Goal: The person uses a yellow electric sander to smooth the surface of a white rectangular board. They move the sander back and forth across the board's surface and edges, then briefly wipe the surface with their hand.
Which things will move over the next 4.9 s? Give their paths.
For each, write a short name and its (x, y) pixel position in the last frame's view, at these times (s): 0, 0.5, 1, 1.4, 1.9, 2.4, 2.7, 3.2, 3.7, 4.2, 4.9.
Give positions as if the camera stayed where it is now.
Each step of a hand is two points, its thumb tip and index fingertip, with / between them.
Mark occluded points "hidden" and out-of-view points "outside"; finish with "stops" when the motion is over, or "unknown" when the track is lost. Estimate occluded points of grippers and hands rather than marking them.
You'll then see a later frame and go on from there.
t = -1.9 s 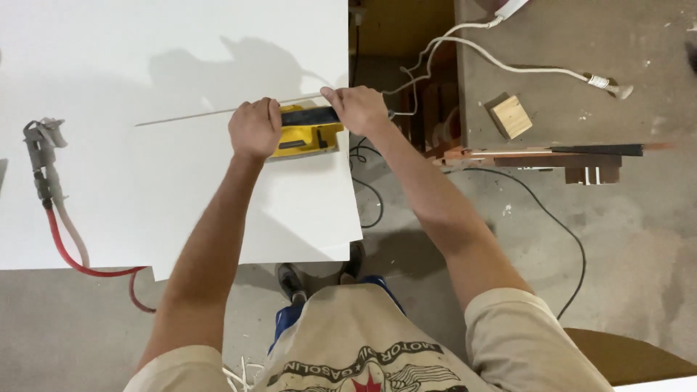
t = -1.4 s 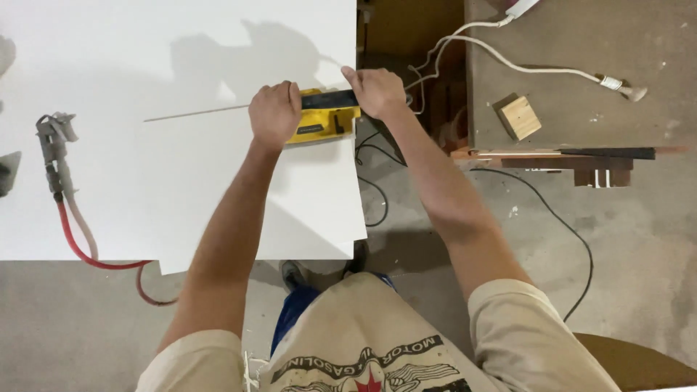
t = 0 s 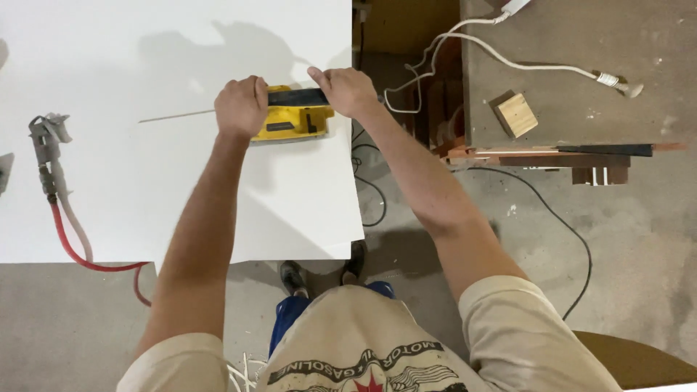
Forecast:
yellow electric sander: (292, 112) (304, 157) (327, 149) (320, 138) (318, 126) (319, 132) (318, 126) (319, 129) (322, 124) (328, 129) (331, 122)
left hand: (259, 79)/(259, 97) (290, 115)/(282, 109) (334, 109)/(334, 105) (335, 103)/(334, 98) (334, 87)/(331, 83) (340, 99)/(338, 94) (335, 92)/(331, 86) (334, 96)/(332, 89) (339, 88)/(339, 82) (349, 97)/(350, 92) (355, 87)/(356, 83)
right hand: (308, 72)/(330, 100) (304, 192)/(322, 189) (336, 192)/(347, 205) (329, 179)/(337, 194) (333, 169)/(339, 182) (330, 174)/(334, 186) (332, 171)/(339, 183) (332, 173)/(341, 185) (334, 168)/(341, 182) (336, 172)/(341, 180) (341, 166)/(343, 174)

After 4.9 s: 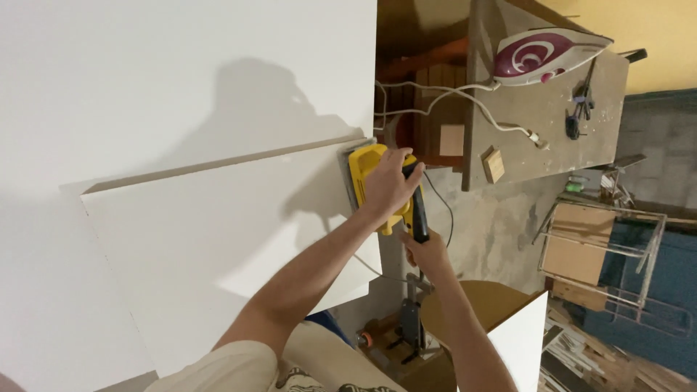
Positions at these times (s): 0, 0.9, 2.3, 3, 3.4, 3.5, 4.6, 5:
yellow electric sander: (387, 191) (350, 203) (354, 225) (382, 204) (385, 188) (386, 186) (360, 180) (372, 274)
left hand: (420, 165)/(409, 153) (378, 177)/(370, 164) (383, 202)/(377, 187) (415, 179)/(407, 165) (416, 160)/(408, 148) (417, 157)/(409, 145) (364, 154)/(362, 157) (371, 288)/(353, 277)
right hand: (402, 236)/(409, 247) (361, 252)/(379, 269) (361, 273)/(376, 289) (392, 249)/(399, 260) (404, 233)/(411, 242) (405, 231)/(412, 239) (388, 198)/(401, 184) (395, 282)/(400, 263)

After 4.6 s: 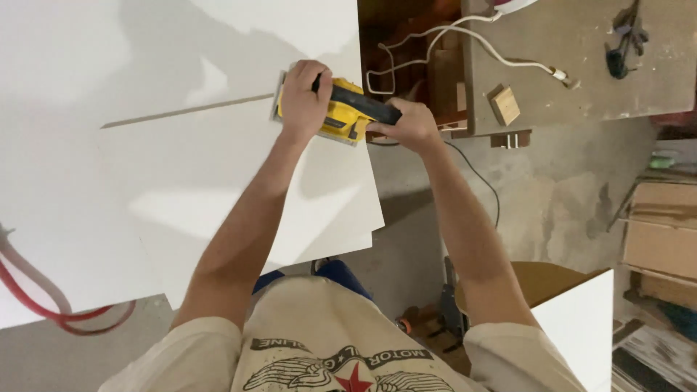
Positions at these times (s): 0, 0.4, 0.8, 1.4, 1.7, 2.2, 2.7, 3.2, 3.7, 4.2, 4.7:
yellow electric sander: (333, 108) (359, 210) (351, 152) (366, 210) (349, 160) (335, 221) (222, 227) (331, 235) (349, 111) (376, 184) (363, 165)
left hand: (326, 71)/(327, 78) (357, 223)/(336, 210) (333, 144)/(322, 140) (340, 210)/(342, 211) (323, 148)/(321, 152) (307, 220)/(306, 218) (167, 222)/(175, 217) (304, 240)/(307, 239) (322, 92)/(320, 94) (355, 182)/(354, 183) (340, 160)/(341, 159)
right hand: (367, 128)/(383, 117) (386, 219)/(394, 204) (377, 156)/(384, 132) (390, 216)/(395, 194) (371, 159)/(377, 142) (363, 221)/(369, 201) (254, 225)/(263, 196) (359, 235)/(365, 213) (375, 109)/(382, 90) (396, 188)/(405, 172) (383, 166)/(387, 143)

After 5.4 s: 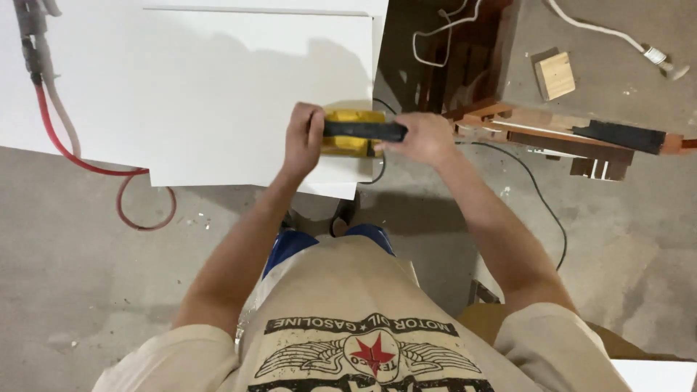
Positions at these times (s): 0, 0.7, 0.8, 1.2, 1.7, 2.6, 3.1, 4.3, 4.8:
yellow electric sander: (351, 132) (247, 170) (226, 171) (169, 169) (315, 171) (173, 144) (237, 45) (423, 199) (410, 197)
white rectangular board: (259, 99) (259, 99) (259, 99) (259, 99) (259, 99) (259, 99) (259, 99) (271, 100) (281, 105)
left hand: (320, 112)/(324, 115) (205, 155)/(213, 155) (181, 155)/(189, 154) (114, 149)/(129, 149) (290, 154)/(292, 153) (117, 126)/(130, 124) outside (212, 78)/(160, 71) (290, 101)/(275, 79)
right hand: (377, 150)/(393, 134) (278, 185)/(293, 164) (256, 186)/(274, 165) (195, 184)/(216, 162) (352, 186)/(368, 174) (201, 153)/(217, 130) (261, 54)/(287, 43) (424, 211)/(451, 199) (414, 212)/(442, 190)

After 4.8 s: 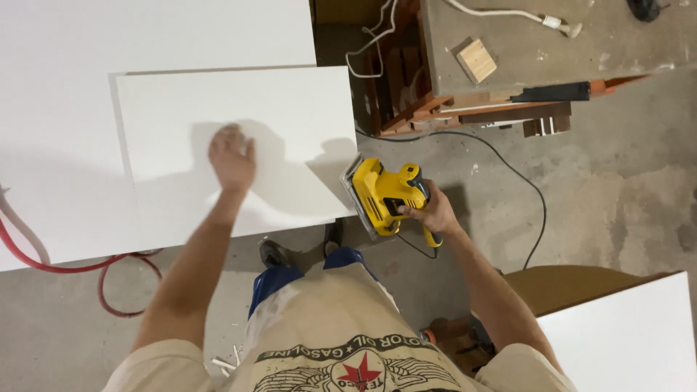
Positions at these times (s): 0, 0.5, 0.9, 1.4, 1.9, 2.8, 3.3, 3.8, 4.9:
yellow electric sander: (387, 198) (384, 105) (381, 126) (385, 153) (383, 156) (383, 162) (370, 84) (423, 147) (422, 193)
white rectangular board: (241, 148) (243, 148) (237, 146) (237, 145) (236, 145) (238, 148) (235, 147) (235, 147) (205, 176)
left hand: (249, 141)/(228, 126) (265, 147)/(244, 129) (265, 146)/(242, 128) (266, 145)/(243, 127) (266, 145)/(241, 126) (263, 145)/(241, 126) (265, 147)/(242, 129) (353, 218)/(347, 220) (175, 244)/(150, 252)
right hand: (394, 211)/(413, 183) (373, 113)/(394, 89) (380, 129)/(401, 104) (373, 156)/(402, 130) (374, 162)/(400, 134) (390, 164)/(402, 144) (369, 85)/(397, 66) (422, 158)/(455, 135) (422, 198)/(452, 179)

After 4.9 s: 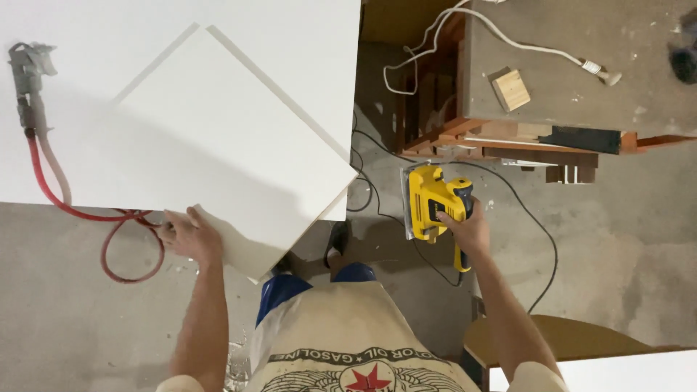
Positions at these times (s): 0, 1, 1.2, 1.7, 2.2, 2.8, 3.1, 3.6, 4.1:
yellow electric sander: (437, 207) (403, 213) (404, 192) (409, 75) (406, 118) (403, 180) (404, 91) (402, 75) (398, 198)
white rectangular board: (231, 152) (304, 122) (301, 124) (300, 126) (300, 122) stops
left hand: (189, 210)/(164, 212) (253, 119)/(240, 103) (256, 123)/(240, 106) (260, 127)/(239, 108) stops
right hand: (436, 211)/(469, 200) (407, 223)/(433, 201) (404, 193)/(435, 175) (409, 68)/(430, 62) (408, 116)/(427, 103) (398, 178)/(430, 167) (410, 87)/(419, 82) (409, 70)/(424, 63) (397, 195)/(434, 184)

